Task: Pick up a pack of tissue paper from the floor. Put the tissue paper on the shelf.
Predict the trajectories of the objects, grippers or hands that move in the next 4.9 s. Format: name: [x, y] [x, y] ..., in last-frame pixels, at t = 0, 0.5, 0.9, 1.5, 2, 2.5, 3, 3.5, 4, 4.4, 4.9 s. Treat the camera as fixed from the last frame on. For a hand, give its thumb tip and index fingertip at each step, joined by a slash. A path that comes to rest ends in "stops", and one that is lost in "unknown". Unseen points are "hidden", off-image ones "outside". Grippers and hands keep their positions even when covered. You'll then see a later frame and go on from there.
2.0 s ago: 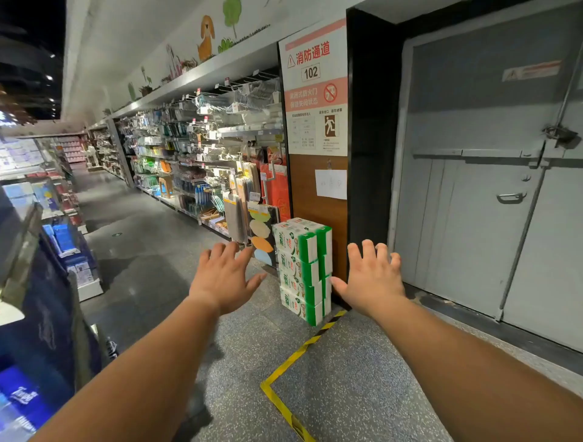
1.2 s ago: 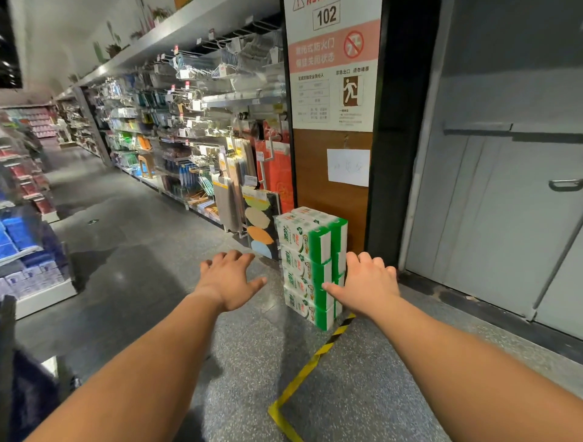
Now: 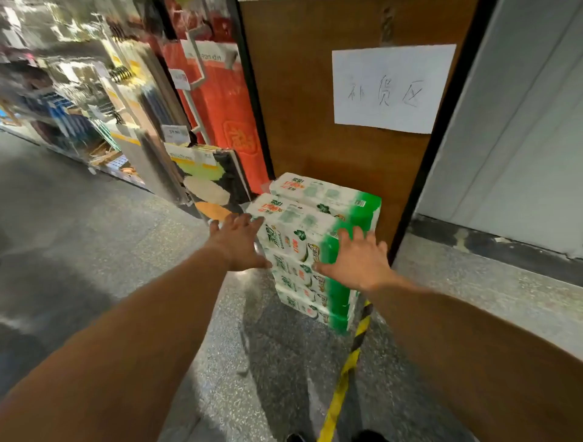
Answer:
white and green tissue pack: [296, 228] [296, 228] [304, 231] [246, 174] [0, 124] outside outside outside outside hidden hidden
left hand: [272, 262]/[262, 213] [273, 232]/[280, 196] [275, 231]/[290, 193] [210, 183]/[216, 138] outside outside unknown
right hand: [311, 263]/[342, 230] [307, 233]/[331, 207] [311, 244]/[326, 211] [264, 180]/[262, 141] [50, 114]/outside outside outside outside outside unknown

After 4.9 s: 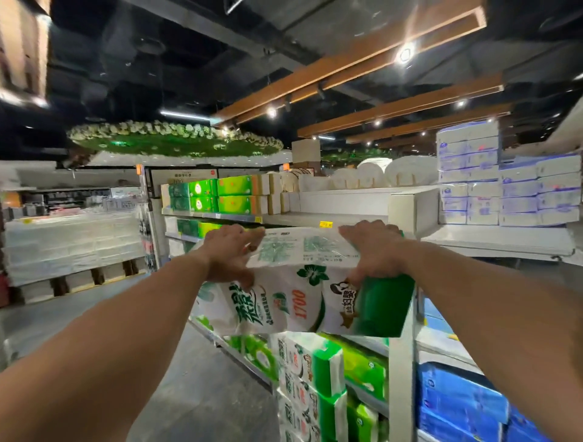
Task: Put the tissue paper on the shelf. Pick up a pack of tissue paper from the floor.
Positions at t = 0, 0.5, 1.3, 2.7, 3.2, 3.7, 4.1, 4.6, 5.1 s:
white and green tissue pack: [303, 283] [292, 201] [326, 183] [360, 193] [337, 192] [337, 192] [337, 192] hidden hidden
left hand: [256, 285]/[264, 227] [273, 214]/[273, 182] [324, 196]/[326, 171] [358, 203]/[356, 179] [351, 195]/[350, 186] [350, 198]/[353, 193] [350, 214]/[369, 203] [289, 293]/[334, 285] [221, 392]/[263, 420]
right hand: [348, 285]/[341, 241] [320, 215]/[320, 179] [357, 195]/[357, 171] [389, 199]/[390, 176] [366, 197]/[377, 188] [351, 201]/[363, 199] [343, 217]/[355, 220] [236, 310]/[234, 329] [126, 410]/outside

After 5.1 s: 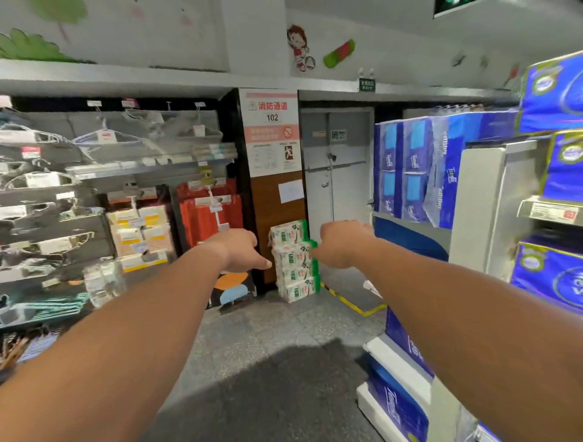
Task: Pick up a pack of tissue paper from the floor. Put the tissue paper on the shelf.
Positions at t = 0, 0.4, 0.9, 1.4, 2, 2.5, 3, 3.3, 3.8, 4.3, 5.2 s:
white and green tissue pack: [289, 233] [289, 233] [289, 233] [289, 233] [289, 233] [289, 233] [289, 233] [289, 233] [289, 233] [285, 231] [244, 212]
left hand: [272, 261]/[256, 244] [263, 259]/[249, 252] [270, 222]/[259, 218] [275, 208]/[268, 206] [284, 202]/[279, 201] [287, 203]/[282, 203] [285, 208]/[281, 209] [287, 215]/[280, 210] [288, 230]/[281, 223] [283, 228]/[278, 220] [250, 210]/[236, 199]
right hand: [315, 246]/[325, 240] [302, 255]/[313, 254] [297, 223]/[304, 221] [294, 210]/[299, 210] [297, 202]/[301, 202] [297, 203]/[300, 203] [293, 207]/[297, 206] [292, 213]/[293, 208] [295, 227]/[290, 220] [293, 224]/[286, 220] [254, 207]/[242, 197]

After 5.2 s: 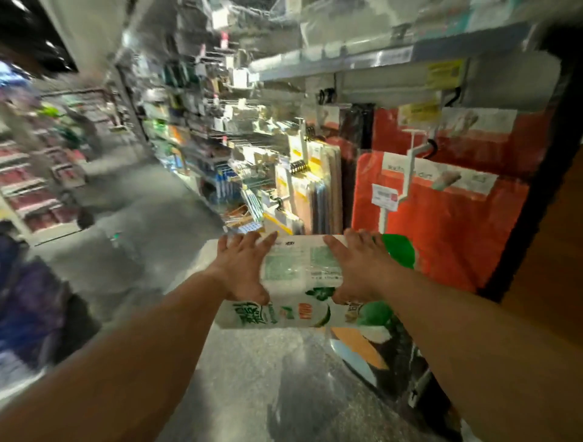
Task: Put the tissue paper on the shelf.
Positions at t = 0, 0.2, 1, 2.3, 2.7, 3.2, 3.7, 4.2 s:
white and green tissue pack: [301, 279] [196, 272] outside outside outside outside outside outside
left hand: [269, 299]/[274, 227] [159, 294]/[160, 220] outside outside unknown
right hand: [329, 296]/[325, 230] [225, 281]/[217, 218] outside outside outside outside outside outside

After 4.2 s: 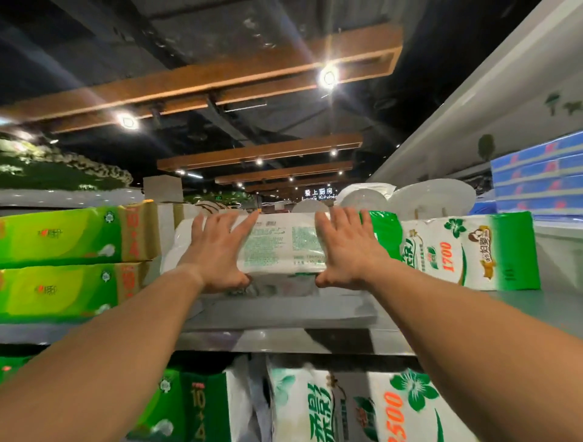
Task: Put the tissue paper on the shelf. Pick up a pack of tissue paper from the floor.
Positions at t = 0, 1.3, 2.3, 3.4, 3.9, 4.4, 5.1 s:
white and green tissue pack: [282, 251] [282, 254] [313, 259] hidden hidden hidden hidden
left hand: [253, 276]/[254, 206] [271, 272]/[272, 226] [494, 298]/[471, 230] unknown
right hand: [313, 281]/[318, 209] [325, 259]/[318, 223] [533, 300]/[569, 235] unknown

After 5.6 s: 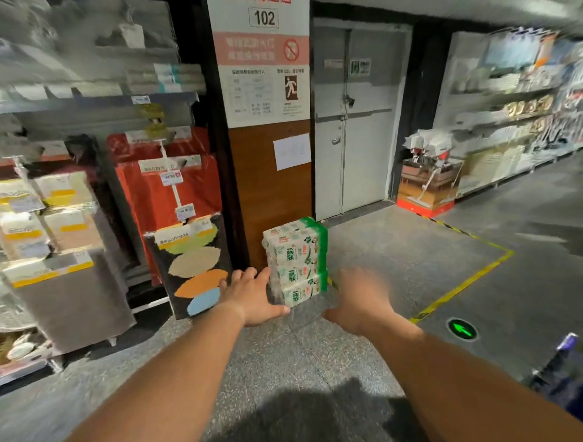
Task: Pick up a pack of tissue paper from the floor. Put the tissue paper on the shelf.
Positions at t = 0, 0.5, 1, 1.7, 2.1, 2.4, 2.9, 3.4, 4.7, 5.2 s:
white and green tissue pack: [297, 244] [297, 244] [297, 244] [297, 244] [297, 244] [299, 244] [295, 235] [265, 206] [155, 203] [105, 291]
left hand: [291, 307]/[270, 266] [292, 231]/[280, 212] [302, 205]/[288, 194] [297, 216]/[283, 207] [298, 239]/[284, 228] [298, 246]/[286, 232] [292, 235]/[283, 221] [270, 206]/[253, 191] [200, 199]/[134, 164] [184, 280]/[41, 229]
right hand: [319, 309]/[338, 270] [309, 227]/[323, 209] [318, 202]/[323, 189] [306, 211]/[305, 201] [308, 235]/[301, 222] [311, 240]/[300, 225] [308, 228]/[295, 218] [281, 199]/[266, 186] [176, 190]/[122, 152] [125, 246]/outside

